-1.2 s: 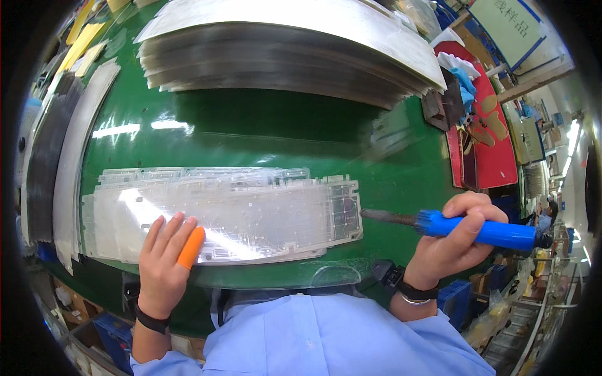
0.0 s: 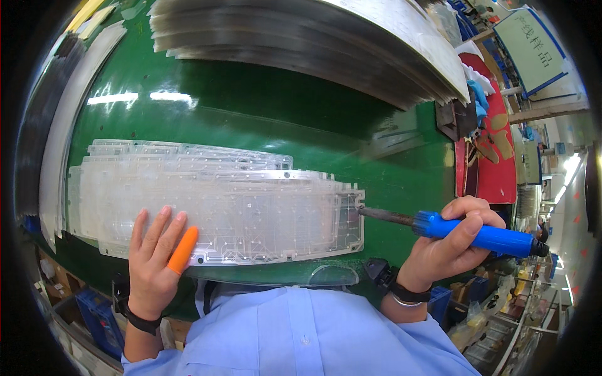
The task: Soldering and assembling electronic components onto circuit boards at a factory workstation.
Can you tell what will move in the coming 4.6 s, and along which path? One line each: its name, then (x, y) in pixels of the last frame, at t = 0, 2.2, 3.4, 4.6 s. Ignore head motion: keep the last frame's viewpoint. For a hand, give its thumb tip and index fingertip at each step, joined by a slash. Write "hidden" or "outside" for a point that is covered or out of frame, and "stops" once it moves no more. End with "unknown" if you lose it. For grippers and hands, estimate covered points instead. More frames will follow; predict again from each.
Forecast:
blue soldering iron: (456, 231) (467, 256) (467, 256) (470, 264)
stack of translucent circuit sheets: (216, 207) (200, 207) (195, 213) (188, 205)
left hand: (188, 259)/(188, 230) (206, 274)/(171, 202) (248, 282)/(246, 252) (175, 264)/(175, 180)
right hand: (480, 216)/(472, 215) (492, 249)/(484, 251) (495, 253)/(483, 253) (498, 260)/(487, 257)

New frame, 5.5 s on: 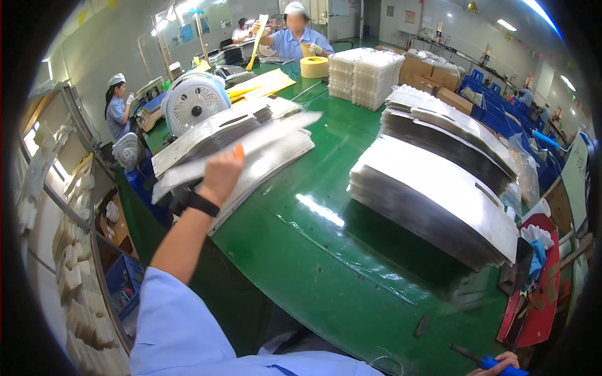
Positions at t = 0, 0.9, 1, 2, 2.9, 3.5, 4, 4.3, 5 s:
blue soldering iron: (493, 365) outside outside (479, 335) (484, 360) (484, 362) (481, 371) (478, 375) outside
stack of translucent circuit sheets: (235, 154) (243, 173) stops
clear keyboard circuit sheet: hidden (439, 199) (439, 198) (341, 297) (347, 298) (325, 286) (329, 283) (325, 263) (325, 263)
clear keyboard circuit sheet: hidden hidden hidden hidden hidden hidden hidden (453, 197) (436, 200)
left hand: (233, 160)/(234, 153) (434, 208)/(436, 200) (433, 208)/(435, 201) (337, 345)/(343, 314) (395, 351)/(417, 331) (368, 336)/(389, 315) (379, 329)/(401, 310) (437, 200)/(449, 178) (422, 186)/(429, 176)
right hand: (515, 356)/(506, 359) (514, 372)/(505, 375) (514, 372)/(505, 375) (487, 322)/(488, 326) (504, 351)/(498, 355) (504, 356)/(499, 359) (501, 364)/(497, 367) (497, 370)/(492, 373) (499, 371)/(495, 374)

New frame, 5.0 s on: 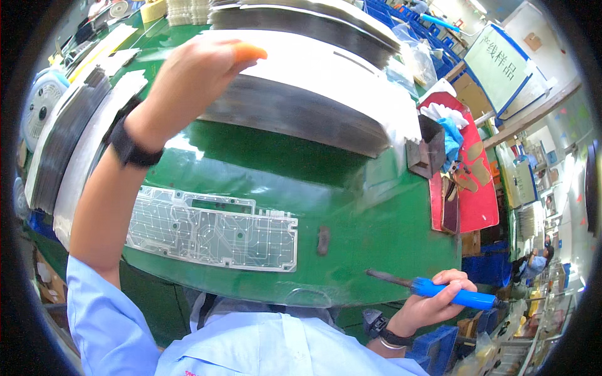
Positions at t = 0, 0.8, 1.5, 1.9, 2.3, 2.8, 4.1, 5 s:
blue soldering iron: (435, 290) (407, 253) (435, 265) (395, 247) (391, 245) (430, 273) (433, 280) (436, 293)
clear keyboard circuit sheet: (277, 80) (225, 233) (227, 243) (227, 241) (225, 239) (234, 238) (215, 240) (218, 233)
left hand: (248, 66)/(256, 53) (191, 256)/(192, 245) (193, 261)/(194, 250) (208, 277)/(194, 252) (242, 297)/(229, 257) (313, 282)/(325, 250) (209, 269)/(217, 255) (291, 84)/(297, 64)
right hand: (458, 280)/(454, 283) (425, 236)/(429, 239) (471, 256)/(463, 258) (407, 228)/(413, 232) (394, 228)/(404, 231) (457, 260)/(451, 263) (460, 270)/(454, 273) (460, 283)/(456, 286)

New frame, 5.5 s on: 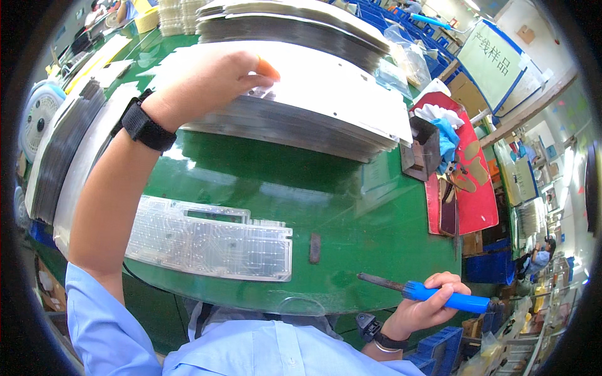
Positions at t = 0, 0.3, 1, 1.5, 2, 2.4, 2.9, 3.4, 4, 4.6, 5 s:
blue soldering iron: (428, 294) (428, 289) (391, 255) (405, 259) (430, 279) (438, 288) (444, 321) (431, 372) (429, 370) (427, 320) (433, 290)
clear keyboard circuit sheet: (287, 83) (253, 181) (216, 246) (216, 243) (220, 246) (214, 250) (214, 244) (191, 214) (193, 215) (195, 242) (195, 242)
clear keyboard circuit sheet: hidden (285, 76) (285, 76) (285, 76) (285, 76) (285, 76) (285, 76) (285, 76) (285, 76) (287, 79) (251, 150)
left hand: (265, 77)/(266, 67) (203, 209)/(214, 189) (203, 271)/(206, 260) (272, 291)/(265, 253) (305, 286)/(315, 258) (201, 280)/(189, 234) (186, 290)/(189, 261) (128, 229)/(134, 218) (135, 232)/(140, 218) (267, 93)/(274, 70) (212, 164)/(213, 154)
right hand: (450, 285)/(445, 288) (454, 279)/(450, 284) (398, 237)/(407, 240) (425, 239)/(424, 244) (457, 266)/(450, 270) (463, 278)/(457, 282) (470, 313)/(460, 316) (455, 368)/(449, 366) (451, 364)/(444, 364) (445, 310)/(444, 309) (459, 281)/(453, 283)

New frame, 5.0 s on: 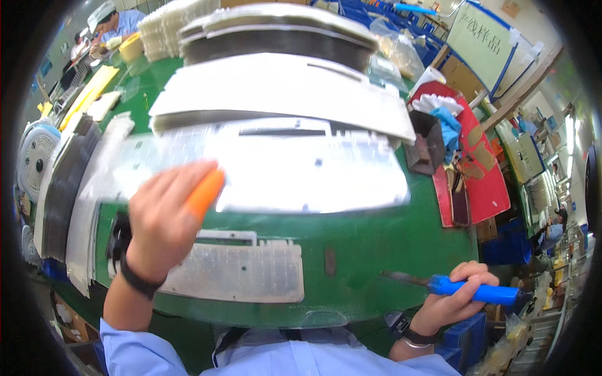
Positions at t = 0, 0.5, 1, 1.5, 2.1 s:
blue soldering iron: (452, 288) (417, 266) (394, 254) (429, 280) (446, 292)
clear keyboard circuit sheet: (249, 169) (241, 274) (236, 275) (241, 273) (234, 273)
left hand: (210, 192)/(209, 182) (255, 322)/(232, 287) (251, 323)/(231, 286) (320, 302)/(332, 262) (320, 311)/(328, 274)
right hand: (478, 276)/(472, 278) (436, 250)/(440, 248) (397, 234)/(411, 235) (456, 264)/(453, 266) (475, 280)/(468, 281)

